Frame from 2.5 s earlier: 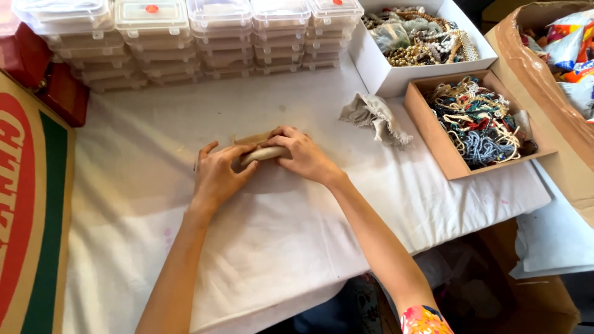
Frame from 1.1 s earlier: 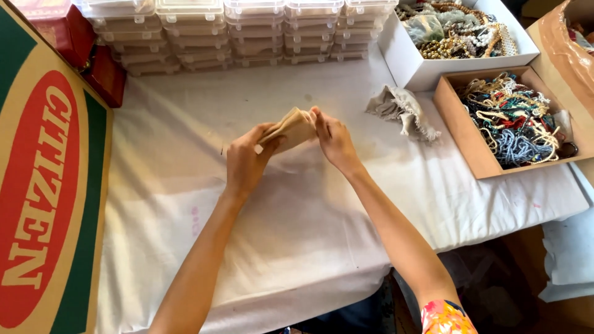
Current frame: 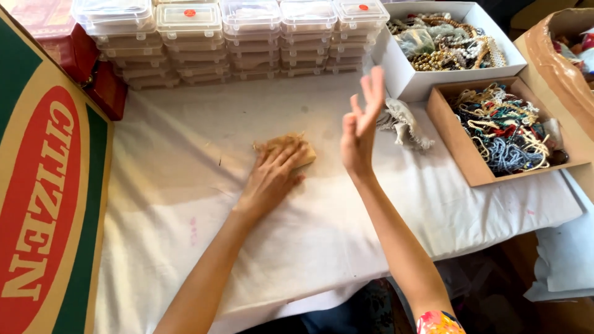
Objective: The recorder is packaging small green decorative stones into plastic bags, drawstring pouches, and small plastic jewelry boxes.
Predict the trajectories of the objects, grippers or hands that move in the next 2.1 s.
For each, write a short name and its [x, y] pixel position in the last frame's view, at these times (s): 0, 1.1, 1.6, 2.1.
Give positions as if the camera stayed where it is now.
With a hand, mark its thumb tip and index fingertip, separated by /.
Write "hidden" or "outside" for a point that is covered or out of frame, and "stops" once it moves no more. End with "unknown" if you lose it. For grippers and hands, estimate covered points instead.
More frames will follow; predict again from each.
right hand: [342, 122]/[371, 76] [495, 131]/[492, 79] [493, 104]/[437, 64] [383, 97]/[414, 80]

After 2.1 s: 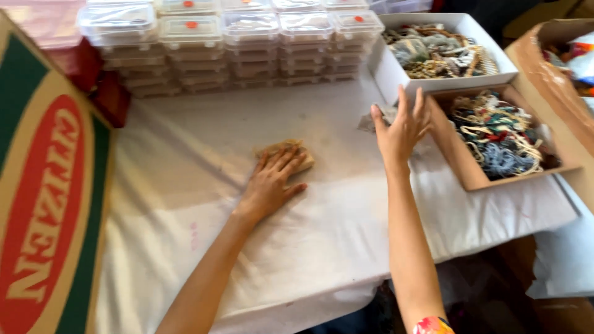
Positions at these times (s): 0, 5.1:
grey-white wiping cloth: [375, 118] [247, 186]
left hand: [305, 186]/[301, 152] [283, 170]/[262, 147]
right hand: [379, 103]/[408, 86] [444, 275]/[446, 258]

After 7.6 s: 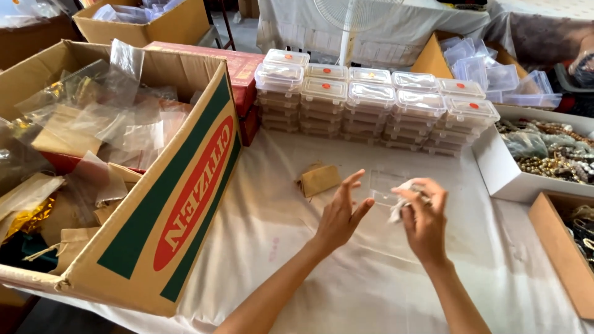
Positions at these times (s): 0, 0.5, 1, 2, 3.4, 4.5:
grey-white wiping cloth: [405, 199] [394, 202] [392, 218] [391, 210] [388, 218] [386, 214]
left hand: [372, 203]/[361, 175] [378, 227]/[374, 217] [375, 228]/[364, 222] [378, 231]/[369, 191] stops
right hand: [401, 205]/[394, 192] [398, 203]/[395, 188] [393, 217]/[387, 207] [376, 219]/[389, 210] [379, 223]/[389, 223] [376, 227]/[387, 214]

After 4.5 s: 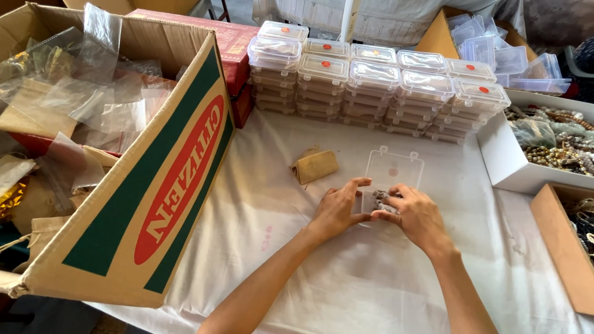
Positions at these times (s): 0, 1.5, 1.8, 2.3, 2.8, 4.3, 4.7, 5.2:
grey-white wiping cloth: [384, 202] [378, 207] [386, 209] [374, 209] [395, 205] [384, 202] [395, 200] [382, 205]
right hand: [374, 216]/[385, 201] [365, 220]/[371, 208] [375, 215]/[382, 208] [360, 223]/[372, 203] [380, 217]/[394, 200] [371, 215]/[385, 198] [391, 204]/[397, 199] [391, 208]/[384, 207]

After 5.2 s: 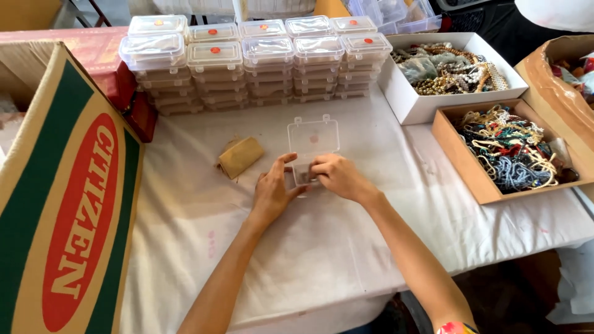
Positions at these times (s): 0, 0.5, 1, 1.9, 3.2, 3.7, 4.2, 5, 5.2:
grey-white wiping cloth: [312, 173] [308, 171] [315, 168] [306, 177] [329, 178] [317, 173] [321, 173] [317, 168] [309, 171]
right hand: [320, 174]/[314, 175] [317, 176]/[307, 176] [321, 172]/[319, 168] [311, 184]/[304, 182] [327, 181]/[325, 176] [313, 177]/[313, 168] [312, 174]/[318, 169] [316, 171]/[322, 162] [307, 179]/[307, 161]

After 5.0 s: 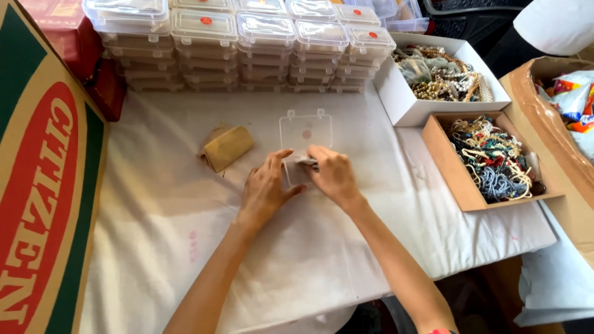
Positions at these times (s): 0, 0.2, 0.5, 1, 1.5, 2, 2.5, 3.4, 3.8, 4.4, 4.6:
tan drawstring pouch: [227, 148] [227, 148] [227, 148] [227, 148] [230, 149] [236, 135] [295, 149] [306, 152] [300, 165] [303, 168] [305, 167]
grey-white wiping cloth: [305, 162] [298, 166] [296, 175] [362, 128] stops
clear hinged plastic jewelry box: [306, 150] [306, 152] [302, 153] [297, 155] [304, 150] [301, 151] [317, 142] [317, 142] [304, 147] stops
left hand: [304, 191]/[288, 151] [301, 189]/[286, 152] [297, 192]/[281, 153] [293, 193]/[269, 147] [228, 154]/[208, 137] [238, 147]/[213, 126] [289, 164]/[269, 133] [289, 163]/[267, 140] [285, 163]/[270, 144] [283, 166]/[282, 161] [286, 168]/[282, 163]
right hand: [304, 166]/[310, 157] [295, 174]/[296, 155] [298, 179]/[293, 166] [343, 142]/[346, 128] [324, 148]/[324, 143] [320, 160]/[309, 150] [302, 161]/[297, 146] [320, 151]/[321, 141] [319, 153]/[319, 143] [318, 158]/[319, 151] [317, 158]/[319, 153]

